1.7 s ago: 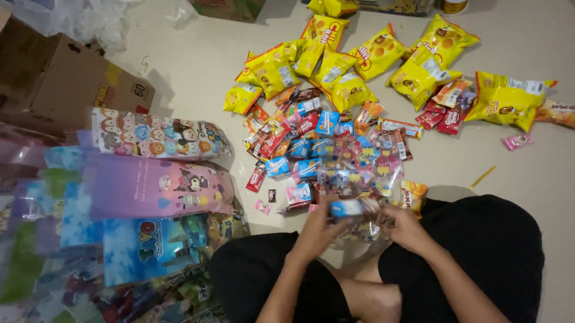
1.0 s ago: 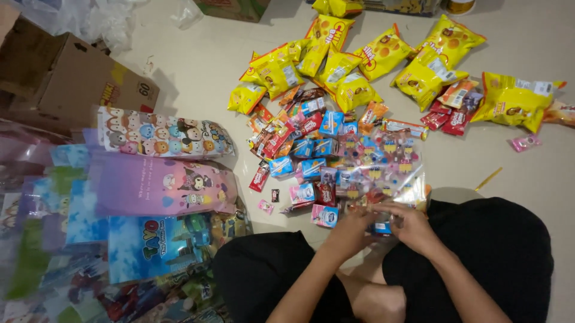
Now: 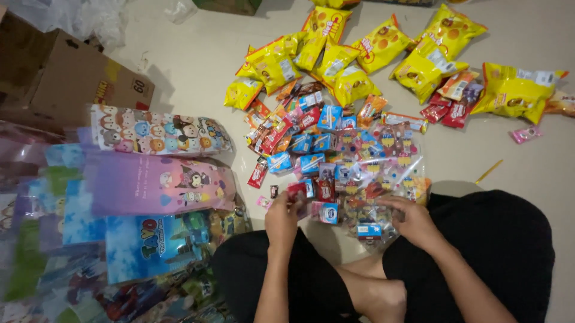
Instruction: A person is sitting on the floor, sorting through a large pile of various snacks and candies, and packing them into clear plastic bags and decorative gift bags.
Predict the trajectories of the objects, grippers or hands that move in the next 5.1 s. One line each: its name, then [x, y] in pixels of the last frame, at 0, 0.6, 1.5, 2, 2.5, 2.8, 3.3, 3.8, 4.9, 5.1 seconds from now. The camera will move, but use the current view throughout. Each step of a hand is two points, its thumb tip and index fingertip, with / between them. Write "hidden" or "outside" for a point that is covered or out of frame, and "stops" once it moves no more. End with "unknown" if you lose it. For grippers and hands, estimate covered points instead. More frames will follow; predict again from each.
red cookie packet: [297, 190] [389, 219] [384, 210] stops
left hand: [304, 204]/[298, 199] [375, 222]/[380, 220] [297, 171]/[294, 161] [304, 177]/[307, 171] [332, 192]/[335, 189] [345, 206]/[335, 194] [341, 201]/[337, 197] [363, 209]/[365, 200] [332, 217]/[321, 195] [331, 215]/[321, 195]
right hand: [393, 219]/[376, 201] [400, 223]/[374, 202] [407, 222]/[378, 199] [405, 222]/[377, 200] [404, 221]/[377, 202] [405, 221]/[377, 201] [406, 221]/[376, 200] [406, 221]/[376, 201] [409, 228]/[378, 202] [408, 226]/[377, 202]

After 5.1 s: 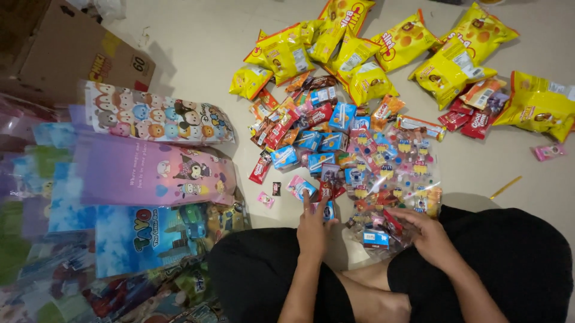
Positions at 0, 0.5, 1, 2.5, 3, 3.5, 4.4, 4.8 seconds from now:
clear patterned plastic bag: [392, 190] [392, 191] [393, 189] [395, 189] [392, 190] [382, 189] [373, 194] [373, 196]
red cookie packet: [393, 222] [392, 221] [393, 221] [401, 230] [403, 229] [399, 228] [393, 229] [386, 225]
orange and green snack packet: hidden [289, 139] [288, 132] hidden [383, 222] [376, 221] [366, 227] [365, 227]
left hand: [336, 219]/[327, 197] [336, 218]/[327, 197] [300, 145]/[299, 142] [362, 221]/[371, 221] [357, 231]/[373, 225] [350, 231]/[358, 225] [349, 242]/[349, 241] [348, 243]/[351, 239]
right hand: [418, 239]/[388, 211] [421, 240]/[387, 211] [415, 235]/[386, 210] [413, 230]/[391, 215] [415, 225]/[395, 211] [422, 230]/[397, 211] [413, 233]/[387, 215] [406, 228]/[381, 211]

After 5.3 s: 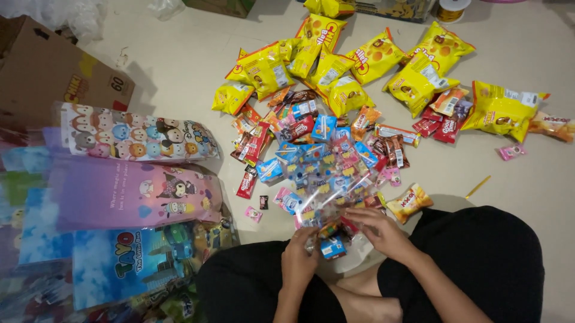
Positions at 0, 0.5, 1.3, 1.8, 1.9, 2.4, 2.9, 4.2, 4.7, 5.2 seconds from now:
red cookie packet: [349, 226] [351, 224] [350, 224] [350, 224] [350, 224] [350, 224] [350, 224] [350, 224] [358, 218] [358, 216]
left hand: [316, 245]/[317, 228] [315, 249]/[318, 224] [314, 248]/[316, 221] [313, 248]/[315, 222] [313, 246]/[314, 222] [313, 242]/[313, 219] [313, 241]/[313, 218] [312, 238]/[312, 219] [305, 241]/[313, 221] [303, 241]/[312, 223]
right hand: [358, 227]/[342, 215] [365, 220]/[357, 211] [402, 209]/[402, 196] [392, 216]/[383, 195] [390, 213]/[383, 196] [396, 205]/[391, 195] [396, 206]/[394, 193] [375, 224]/[368, 207] [370, 223]/[370, 217] [370, 219]/[371, 218]

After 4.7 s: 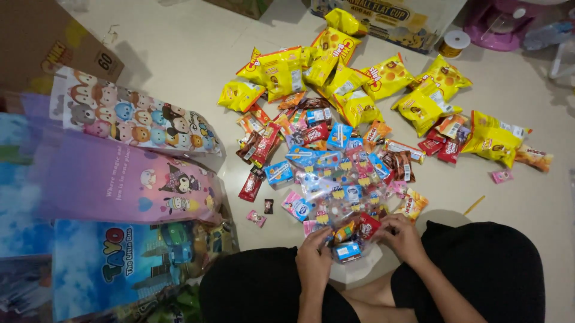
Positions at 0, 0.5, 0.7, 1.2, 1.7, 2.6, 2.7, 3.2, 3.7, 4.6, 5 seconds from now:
clear patterned plastic bag: [340, 203] [341, 200] [342, 200] [343, 199] [344, 199] [346, 201] [345, 201] [343, 199] [347, 199] [350, 198] [347, 193]
gold-wrapped snack bar: hidden hidden hidden hidden hidden [422, 198] [408, 197] [358, 220] [355, 220] [355, 220] hidden
yellow Chiki snack bag: [494, 140] [494, 140] [494, 140] [494, 140] [494, 140] [494, 140] [494, 140] [494, 140] [499, 133] [445, 163] [362, 214]
left hand: [322, 248]/[331, 228] [321, 248]/[331, 230] [322, 246]/[331, 229] [324, 245]/[330, 227] [324, 246]/[331, 227] [325, 244]/[331, 227] [326, 244]/[331, 227] [326, 243]/[331, 226] [331, 227]/[336, 216] [328, 238]/[332, 225] [325, 239]/[326, 226]
right hand: [377, 233]/[378, 228] [378, 229]/[378, 228] [377, 229]/[379, 233] [395, 228]/[388, 221] [398, 227]/[392, 203] [433, 200]/[436, 188] [421, 198]/[423, 185] [376, 216]/[369, 201] [485, 163]/[497, 131] [452, 178]/[444, 165] [366, 225]/[371, 211]

